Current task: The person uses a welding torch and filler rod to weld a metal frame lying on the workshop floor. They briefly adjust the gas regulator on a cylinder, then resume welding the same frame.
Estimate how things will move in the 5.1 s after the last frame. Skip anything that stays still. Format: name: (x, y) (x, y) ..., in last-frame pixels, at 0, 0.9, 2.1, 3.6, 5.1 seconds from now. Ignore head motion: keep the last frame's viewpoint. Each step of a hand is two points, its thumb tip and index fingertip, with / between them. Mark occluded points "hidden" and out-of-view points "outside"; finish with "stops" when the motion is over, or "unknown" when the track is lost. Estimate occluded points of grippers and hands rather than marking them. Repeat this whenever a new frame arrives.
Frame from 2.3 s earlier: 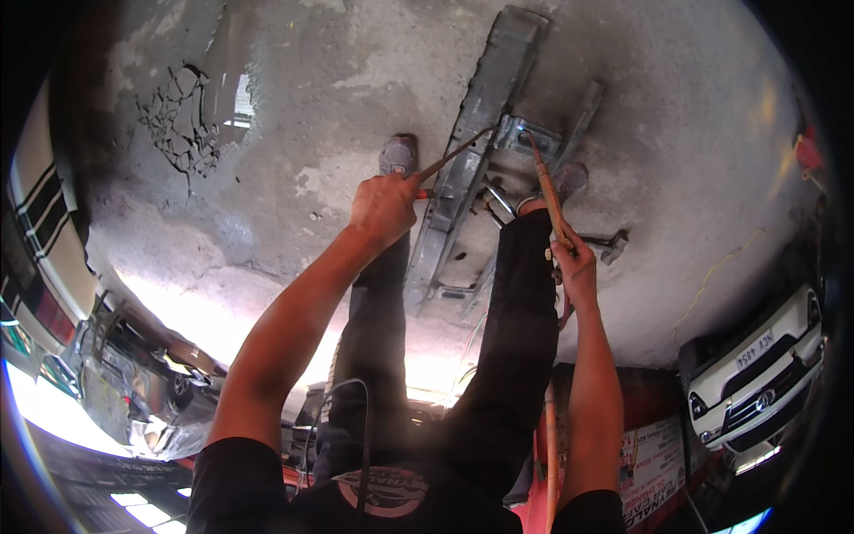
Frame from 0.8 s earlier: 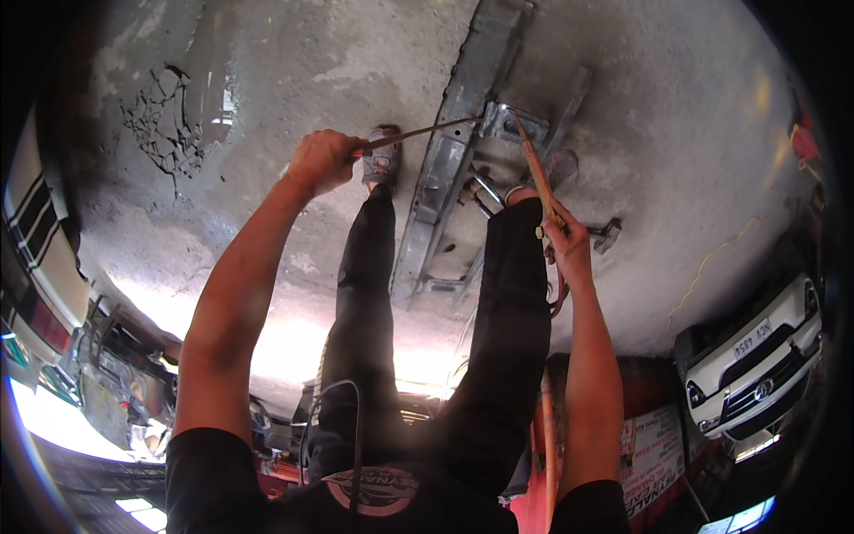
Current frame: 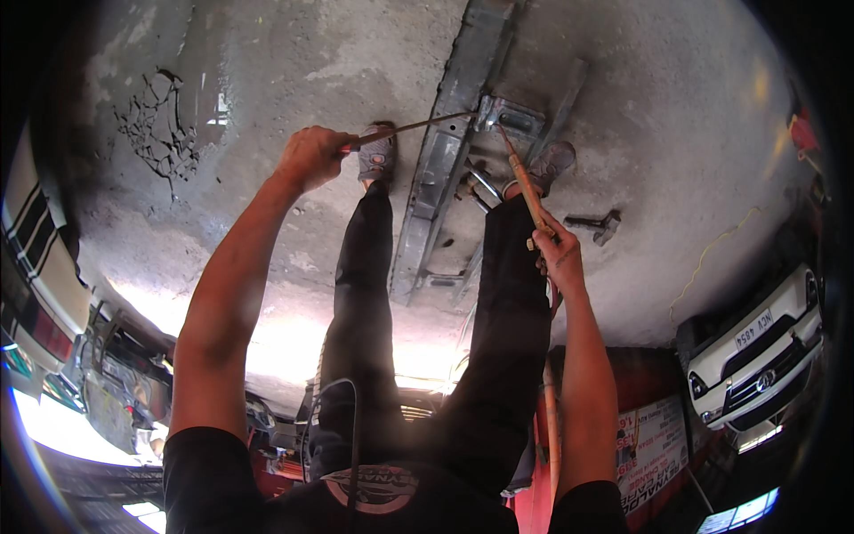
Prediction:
gas welding torch: (530, 198) (528, 192) (536, 172) (529, 194) (536, 181)
left hand: (336, 153)/(357, 140) (335, 141)/(353, 133) (329, 140)/(350, 132) (323, 132)/(339, 126) (320, 128)/(339, 120)
right hand: (538, 231)/(539, 210) (536, 228)/(538, 206) (543, 212)/(545, 190) (536, 230)/(537, 208) (541, 220)/(543, 198)

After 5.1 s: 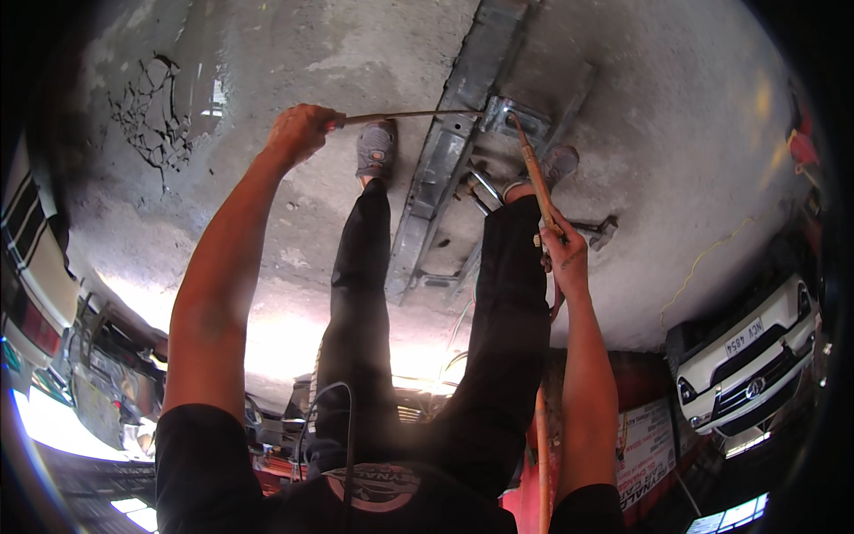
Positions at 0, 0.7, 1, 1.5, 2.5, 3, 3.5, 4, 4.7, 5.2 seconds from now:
gas welding torch: (540, 190) (542, 182) (539, 193) (531, 203) (546, 197) (578, 319) (512, 427) (425, 453) (418, 457) (459, 431)
long metal rod with red handle: (398, 115) (397, 114) (396, 111) (392, 111) (403, 154) (268, 209) (220, 186) (226, 237) (302, 306) (371, 338)
left hand: (319, 126)/(339, 118) (316, 125)/(337, 116) (316, 122)/(334, 115) (315, 119)/(332, 109) (339, 200)/(352, 187) (236, 260)/(236, 254) (172, 226)/(166, 229) (179, 257)/(169, 259) (275, 311)/(265, 305) (336, 347)/(331, 340)
right hand: (545, 230)/(547, 208) (548, 223)/(550, 201) (545, 234)/(547, 212) (540, 242)/(541, 220) (550, 243)/(555, 217) (541, 379)/(566, 354) (475, 457)/(496, 440) (401, 470)/(417, 461) (398, 474)/(413, 466) (444, 450)/(456, 439)

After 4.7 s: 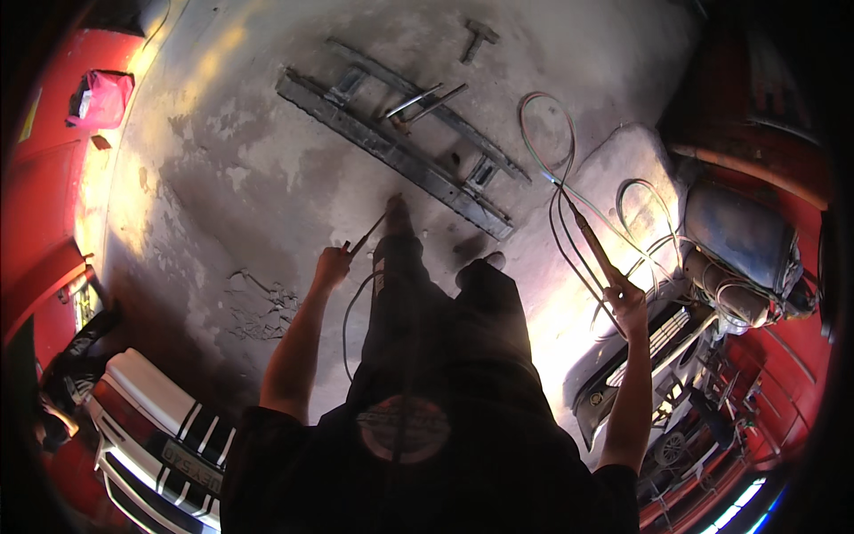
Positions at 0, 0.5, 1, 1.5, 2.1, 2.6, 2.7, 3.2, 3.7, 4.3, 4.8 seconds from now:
gas welding torch: (595, 248) (603, 193) (580, 172) (566, 188) (511, 194) (515, 191) (513, 191) (509, 184) stops
long metal rod with red handle: (363, 240) (438, 220) (482, 220) (479, 212) (462, 222) (466, 217) (463, 219) (458, 223) stops
left hand: (348, 256)/(346, 264) (425, 250)/(422, 253) (498, 245)/(498, 242) (493, 227)/(491, 229) (462, 246)/(461, 246) (473, 235)/(473, 232) (469, 241)/(470, 234) (452, 251)/(452, 249) (447, 256)/(447, 252) (450, 253)/(451, 252) (455, 250)/(456, 247)
right hand: (610, 291)/(611, 265) (627, 226)/(619, 205) (614, 201)/(603, 184) (600, 214)/(590, 198) (523, 204)/(518, 195) (525, 200)/(518, 191) stops

